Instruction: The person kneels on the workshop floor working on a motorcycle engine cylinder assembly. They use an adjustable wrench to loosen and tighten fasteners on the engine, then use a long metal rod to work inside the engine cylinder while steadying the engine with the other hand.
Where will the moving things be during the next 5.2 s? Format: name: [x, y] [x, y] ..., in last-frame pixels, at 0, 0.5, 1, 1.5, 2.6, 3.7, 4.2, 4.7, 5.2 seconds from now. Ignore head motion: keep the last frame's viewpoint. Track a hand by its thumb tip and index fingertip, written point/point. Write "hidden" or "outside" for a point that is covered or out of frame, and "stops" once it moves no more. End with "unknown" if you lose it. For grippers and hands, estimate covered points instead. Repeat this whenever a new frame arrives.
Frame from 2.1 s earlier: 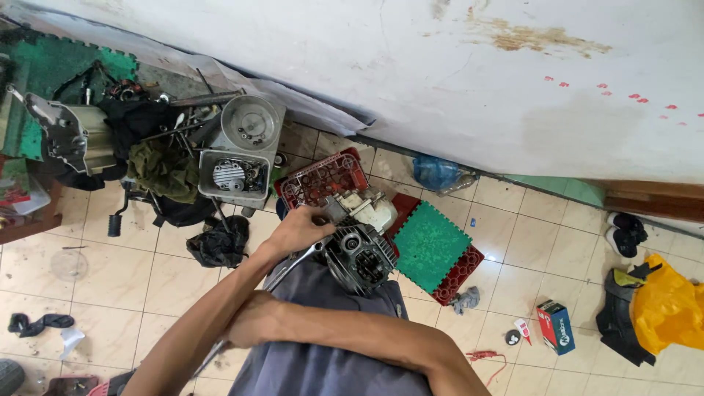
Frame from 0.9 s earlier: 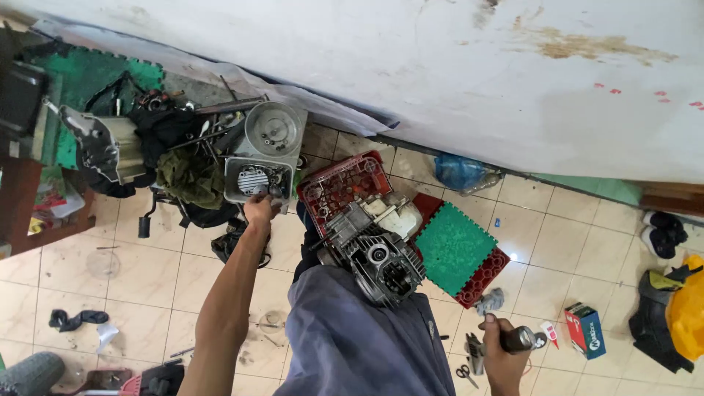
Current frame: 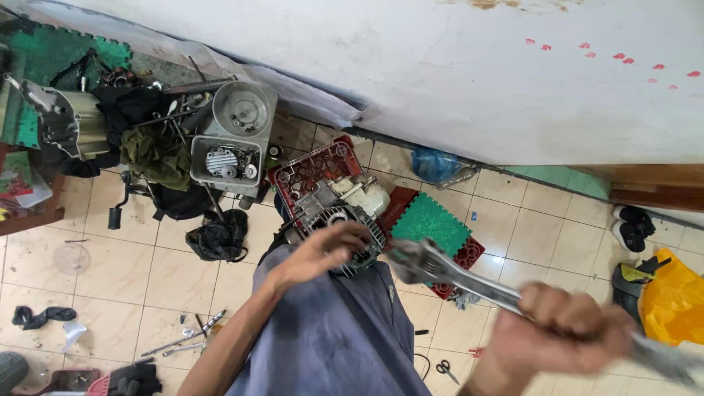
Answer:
silver adjustable wrench: [512, 300] [402, 262] [321, 247] [294, 192] [324, 168] [325, 175] stops
long dark T-handle socket wrench: hidden hidden hidden hidden [209, 150] [188, 150] [187, 147] [165, 141] [220, 195]
left hand: [352, 256]/[366, 231] [315, 235]/[327, 230] [253, 248]/[257, 233] [264, 215]/[259, 215] [300, 191]/[290, 181] [221, 198]/[221, 195] [216, 197]/[216, 195] [198, 197]/[198, 191] [232, 231]/[227, 224]
right hand: [626, 327]/[574, 336] [465, 268]/[440, 260] [389, 242]/[394, 230] [390, 179]/[395, 166] [382, 297]/[380, 294] [375, 325]/[372, 326] [372, 321]/[375, 316] [365, 316]/[372, 308] [428, 241]/[426, 237]

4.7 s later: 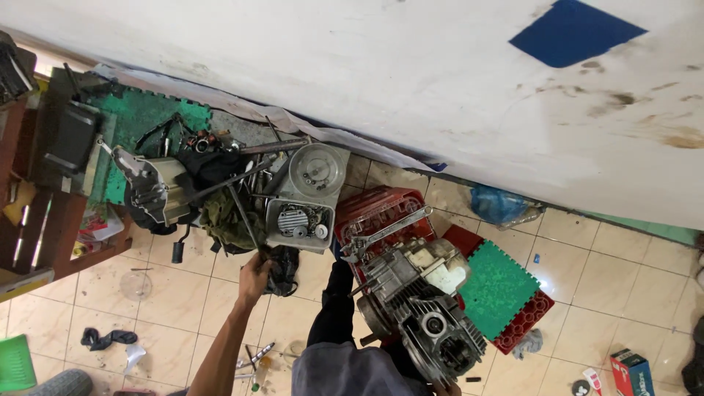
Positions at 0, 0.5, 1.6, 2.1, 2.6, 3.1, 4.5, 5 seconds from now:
long dark T-handle socket wrench: [241, 209] [313, 289] outside outside [554, 339] [475, 275] [469, 271] [481, 289]
motorcycle engine: [420, 308] [420, 308] [420, 308] [420, 308] [420, 308] [420, 308] [420, 308] [416, 292]
red plastic crate: [383, 222] [383, 222] [383, 222] [383, 222] [383, 222] [383, 222] [395, 213] [401, 221]
left hand: [271, 261]/[269, 253] [321, 321]/[315, 312] outside outside [391, 364]/[387, 360] [387, 320]/[383, 311] [356, 321]/[353, 316] [368, 325]/[360, 318]
right hand: [433, 375]/[437, 365] [522, 326]/[517, 319] outside outside [539, 347]/[548, 363] [466, 299]/[471, 290] [460, 282]/[461, 278] [469, 291]/[471, 290]

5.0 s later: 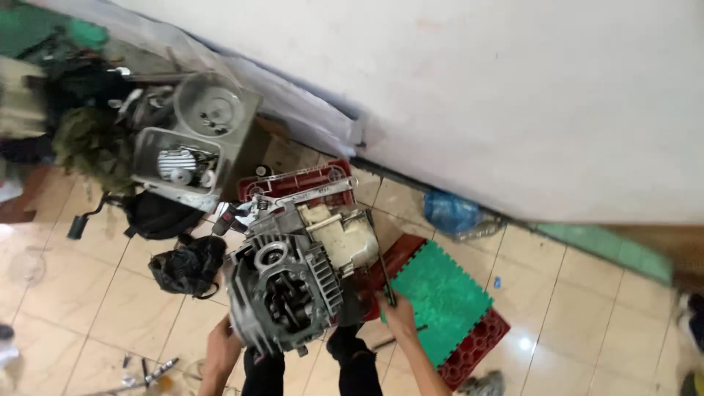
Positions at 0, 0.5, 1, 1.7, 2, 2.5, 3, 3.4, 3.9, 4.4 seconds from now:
long dark T-handle socket wrench: [388, 288] [415, 263] [428, 311] [437, 310] [408, 336] [401, 338] [370, 335] [384, 319] [394, 337] [427, 286]
motorcycle engine: [297, 275] [293, 275] [293, 275] [287, 270] [277, 270] [248, 272] [239, 257] [222, 262] [242, 242] [255, 255]
red plastic crate: [298, 189] [285, 200] [285, 200] [300, 193] [306, 189] [307, 189] [297, 174] [302, 178] stops
left hand: [245, 324]/[241, 315] [274, 375]/[279, 374] [274, 346]/[217, 313] [269, 320]/[211, 282] [252, 317]/[200, 271] [219, 326]/[170, 271] [207, 291]/[155, 250] [196, 294]/[147, 262] [216, 279]/[177, 238] [225, 290]/[182, 252]
right hand: [378, 292]/[383, 293] [410, 289]/[412, 308] [427, 338]/[428, 345] [438, 329]/[441, 347] [429, 359]/[419, 350] [427, 367]/[429, 347] [389, 366]/[391, 353] [414, 352]/[419, 334] [415, 365]/[429, 353] [455, 299]/[457, 287]

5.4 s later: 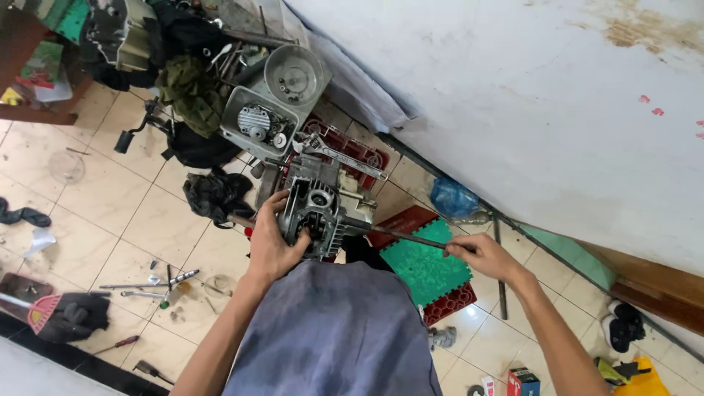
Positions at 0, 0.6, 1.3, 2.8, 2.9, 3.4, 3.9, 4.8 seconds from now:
long dark T-handle socket wrench: [429, 243] [447, 252] [421, 259] [433, 259] [432, 261] [437, 259] [424, 264] [433, 268]
left hand: [305, 230]/[284, 196] [306, 224]/[287, 194] [305, 225]/[288, 192] [314, 272]/[311, 262] [371, 300]/[375, 283] [422, 260]/[410, 252] [413, 266]/[405, 258] [413, 279]/[419, 263]
right hand: [449, 250]/[446, 253] [473, 262]/[470, 259] [439, 265]/[436, 272] [441, 268]/[443, 258] [439, 270]/[441, 260] [443, 264]/[447, 257] [438, 271]/[436, 264] [432, 271]/[442, 266]

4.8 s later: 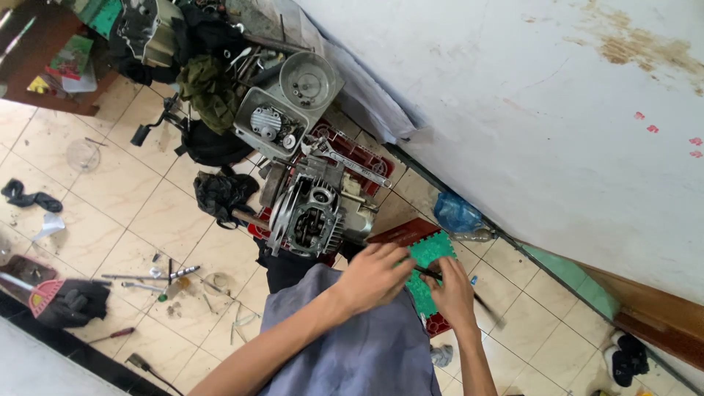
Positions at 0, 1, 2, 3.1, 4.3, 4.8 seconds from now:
long dark T-handle socket wrench: [424, 271] [420, 272] [418, 270] [410, 258] [416, 272] [414, 256]
left hand: [403, 278]/[409, 263] [281, 211]/[294, 197] [289, 213]/[298, 197] [279, 206]/[289, 191] stops
right hand: [423, 276]/[433, 271] [414, 276]/[419, 267] [406, 273]/[421, 269] [369, 244]/[372, 244] [363, 243]/[362, 243] [355, 243]/[365, 234]

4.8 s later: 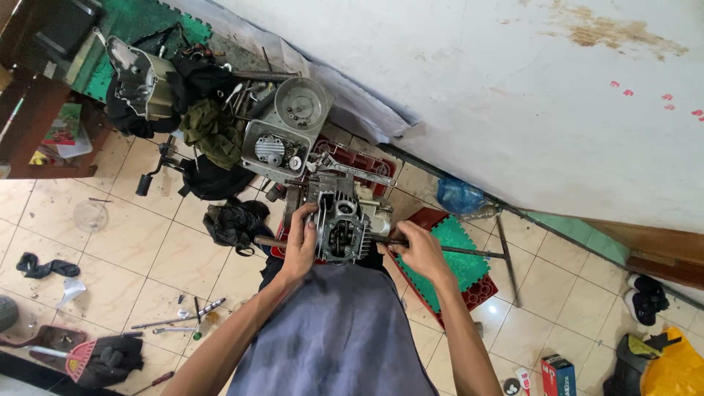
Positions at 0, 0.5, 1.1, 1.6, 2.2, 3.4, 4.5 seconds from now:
left hand: [310, 224]/[315, 208] [312, 223]/[315, 208] [311, 221]/[314, 205] [312, 220]/[315, 205] [312, 220]/[316, 205] [312, 219]/[314, 203] [273, 212]/[288, 202]
right hand: [389, 246]/[396, 235] [385, 246]/[387, 235] [380, 243]/[383, 229] [379, 240]/[380, 238] [374, 241]/[382, 235] [375, 240]/[378, 233] [382, 248]/[386, 239]

